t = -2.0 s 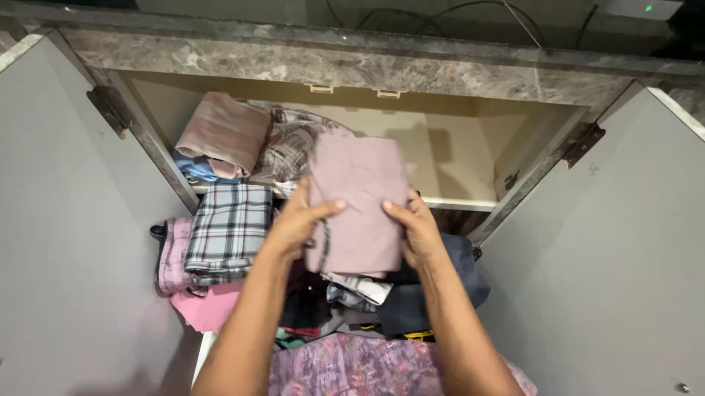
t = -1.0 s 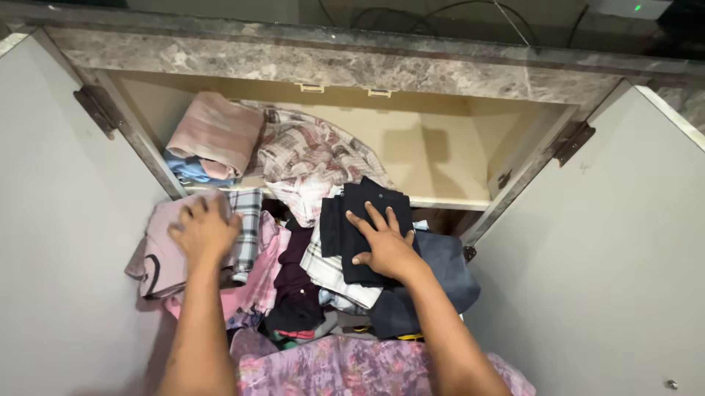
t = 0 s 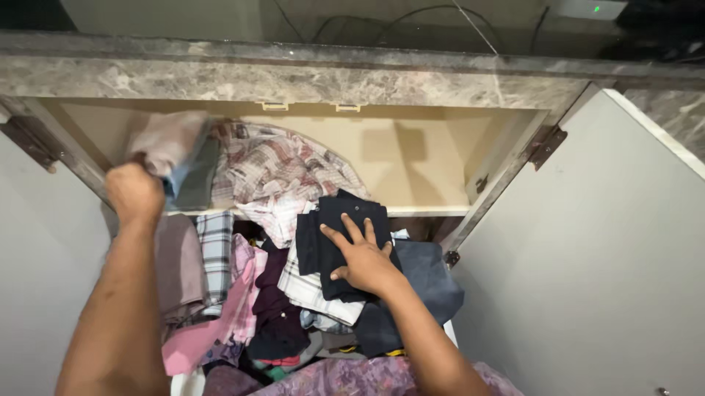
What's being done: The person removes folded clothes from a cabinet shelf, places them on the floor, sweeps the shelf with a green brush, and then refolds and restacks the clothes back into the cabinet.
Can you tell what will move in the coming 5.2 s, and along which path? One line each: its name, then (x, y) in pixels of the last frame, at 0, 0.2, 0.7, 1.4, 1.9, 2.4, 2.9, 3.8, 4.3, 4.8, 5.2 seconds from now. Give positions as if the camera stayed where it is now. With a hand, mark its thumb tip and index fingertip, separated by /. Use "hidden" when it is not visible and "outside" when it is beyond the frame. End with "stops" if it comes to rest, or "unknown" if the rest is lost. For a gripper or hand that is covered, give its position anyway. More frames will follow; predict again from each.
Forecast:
pink checked towel and blue cloth bundle: (172, 145) (158, 145) (211, 217) (389, 266) stops
mint green folded cloth: (198, 178) (198, 178) (198, 178) (198, 178) (179, 166) (175, 162) (108, 146) (174, 279) stops
white and pink patterned cloth: (278, 176) (278, 176) (278, 176) (278, 176) (278, 176) (278, 176) (278, 176) (259, 165) (250, 161) (147, 199) (151, 200)
left hand: (145, 172)/(144, 167) (142, 158)/(134, 164) (197, 221)/(193, 207) (402, 316)/(395, 298) (226, 203)/(190, 187) (181, 191)/(167, 166) (59, 179)/(60, 155) (296, 214)/(311, 188) (193, 152)/(184, 149) (78, 254)/(60, 248) (191, 194)/(119, 137)
right hand: (333, 281)/(322, 228) (332, 279)/(321, 227) (338, 250)/(338, 223) (386, 217)/(392, 200) (333, 238)/(344, 193) (339, 229)/(353, 192) (339, 228)/(356, 189) (351, 224)/(368, 191) (351, 224)/(368, 193) (349, 220)/(373, 225) (356, 220)/(374, 227)

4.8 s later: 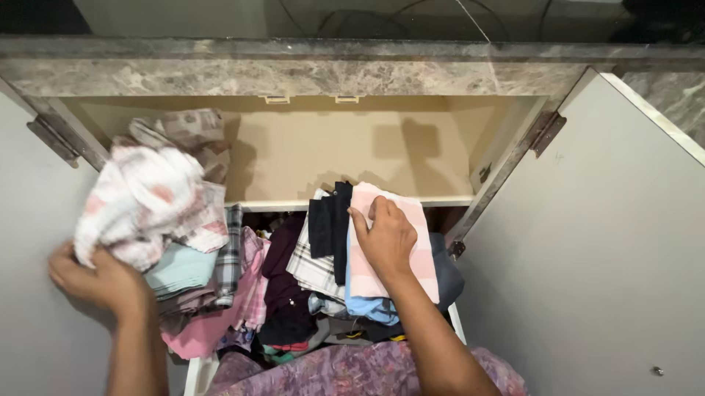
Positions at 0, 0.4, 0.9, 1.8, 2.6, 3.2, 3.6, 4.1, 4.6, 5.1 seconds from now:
pink checked towel and blue cloth bundle: (390, 249) (390, 249) (390, 249) (390, 249) (390, 249) (386, 236) (380, 239) (379, 240) (374, 232) (374, 232)
white and pink patterned cloth: (156, 192) (161, 193) (164, 190) (175, 248) (176, 248) stops
left hand: (96, 246)/(80, 241) (199, 189)/(131, 136) (168, 176)/(175, 172) (213, 253)/(186, 213) (268, 232)/(267, 225) (208, 227)/(174, 207) (332, 207)/(326, 191) (388, 233)/(380, 210) (371, 222)/(364, 201) (371, 220)/(368, 200)
right hand: (351, 211)/(373, 216) (357, 211)/(375, 217) (358, 209)/(375, 215) (355, 209)/(371, 213) (349, 215)/(367, 214) (353, 224)/(360, 208) (352, 228)/(357, 211) (420, 204)/(415, 206) (462, 213)/(459, 204) (465, 352)/(457, 342)

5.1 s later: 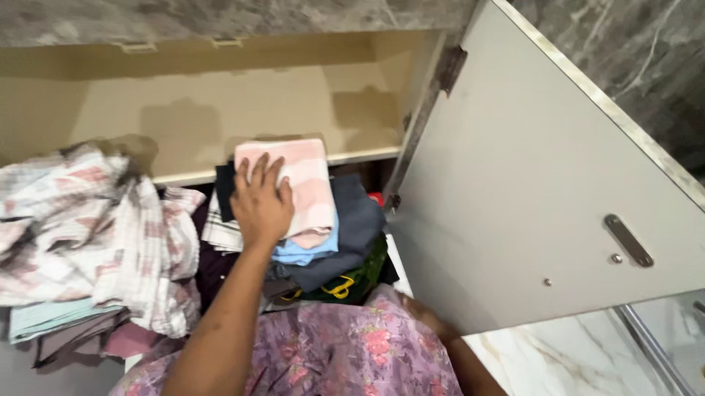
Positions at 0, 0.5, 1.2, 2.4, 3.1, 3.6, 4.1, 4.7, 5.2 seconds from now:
green hand brush: hidden outside outside outside (651, 362) (690, 320) outside outside (40, 251)
left hand: (285, 182)/(279, 161) (278, 183)/(273, 161) (506, 233)/(521, 214) (542, 315)/(560, 305) (552, 317)/(556, 301) (556, 315)/(562, 297) (644, 369)/(663, 365) (312, 203)/(305, 169) (279, 231)/(277, 198)
right hand: (402, 298)/(397, 291) (481, 360)/(501, 334) (514, 364)/(524, 359) outside (520, 364)/(526, 377) (556, 348)/(577, 358) (591, 333)/(587, 333) outside (353, 235)/(343, 198)

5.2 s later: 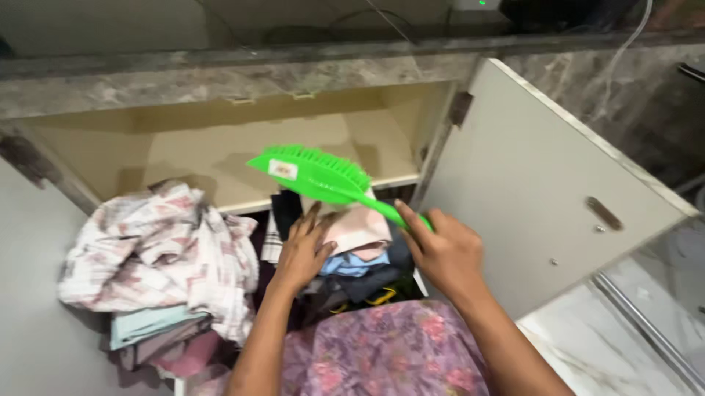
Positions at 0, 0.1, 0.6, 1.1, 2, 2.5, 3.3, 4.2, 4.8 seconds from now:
green hand brush: (331, 183) (320, 164) (219, 138) (132, 150) (291, 131) (390, 151) (163, 193) (323, 166) (425, 275)
left hand: (330, 241)/(329, 215) (302, 220)/(298, 202) (168, 241)/(153, 228) (185, 288)/(165, 267) (289, 245)/(281, 231) (315, 226)/(296, 192) (322, 240)/(299, 203) (319, 234)/(299, 199) (318, 232)/(298, 198)
right hand: (404, 231)/(398, 202) (372, 203)/(371, 178) (241, 158)/(246, 154) (162, 187)/(160, 183) (331, 143)/(323, 127) (407, 190)/(411, 172) (225, 212)/(234, 211) (373, 202)/(369, 177) (451, 336)/(460, 310)

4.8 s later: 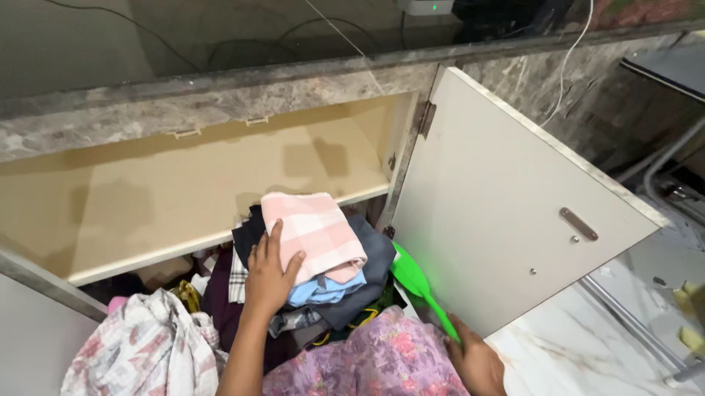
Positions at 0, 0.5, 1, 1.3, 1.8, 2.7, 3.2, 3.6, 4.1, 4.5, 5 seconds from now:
green hand brush: (416, 282) (431, 129) outside (2, 210) (98, 249) (402, 148) (412, 227) (424, 118) outside (31, 127) (74, 55)
left hand: (302, 256)/(277, 223) (304, 258)/(277, 226) (308, 255)/(281, 223) (257, 237)/(243, 221) (286, 265)/(269, 246) (249, 260)/(249, 246) (249, 259)/(253, 248) (249, 258)/(254, 246) (257, 256)/(248, 258) (253, 253)/(252, 240) (257, 254)/(256, 245)
right hand: (448, 341)/(455, 314) (405, 238)/(417, 228) (122, 369)/(140, 336) (151, 276)/(156, 250) (216, 270)/(213, 252) (419, 232)/(431, 221) (420, 293)/(431, 286) (408, 227)/(420, 222) (219, 247)/(180, 203) unknown

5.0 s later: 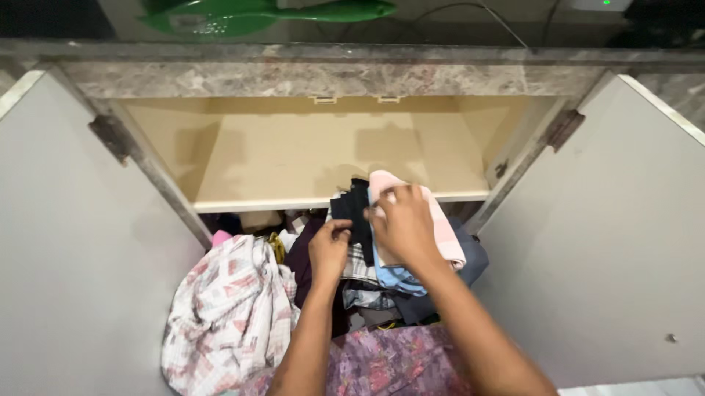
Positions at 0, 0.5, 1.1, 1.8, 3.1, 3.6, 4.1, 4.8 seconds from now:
white and pink patterned cloth: (229, 314) (231, 308) (234, 296) (345, 244) (358, 242) (382, 218) (399, 200) (395, 199)
left hand: (347, 230)/(347, 221) (258, 286)/(227, 245) (225, 235)/(214, 222) (342, 267)/(318, 189) (348, 272)/(301, 224) (397, 286)/(372, 228) (326, 259)/(323, 235) (294, 239)/(302, 223)
right hand: (366, 212)/(372, 206) (358, 226)/(360, 220) (356, 227)/(359, 219) (372, 207)/(370, 184) (437, 173)/(415, 167) (489, 157)/(472, 143) (512, 165)/(497, 146) (514, 165)/(500, 149)

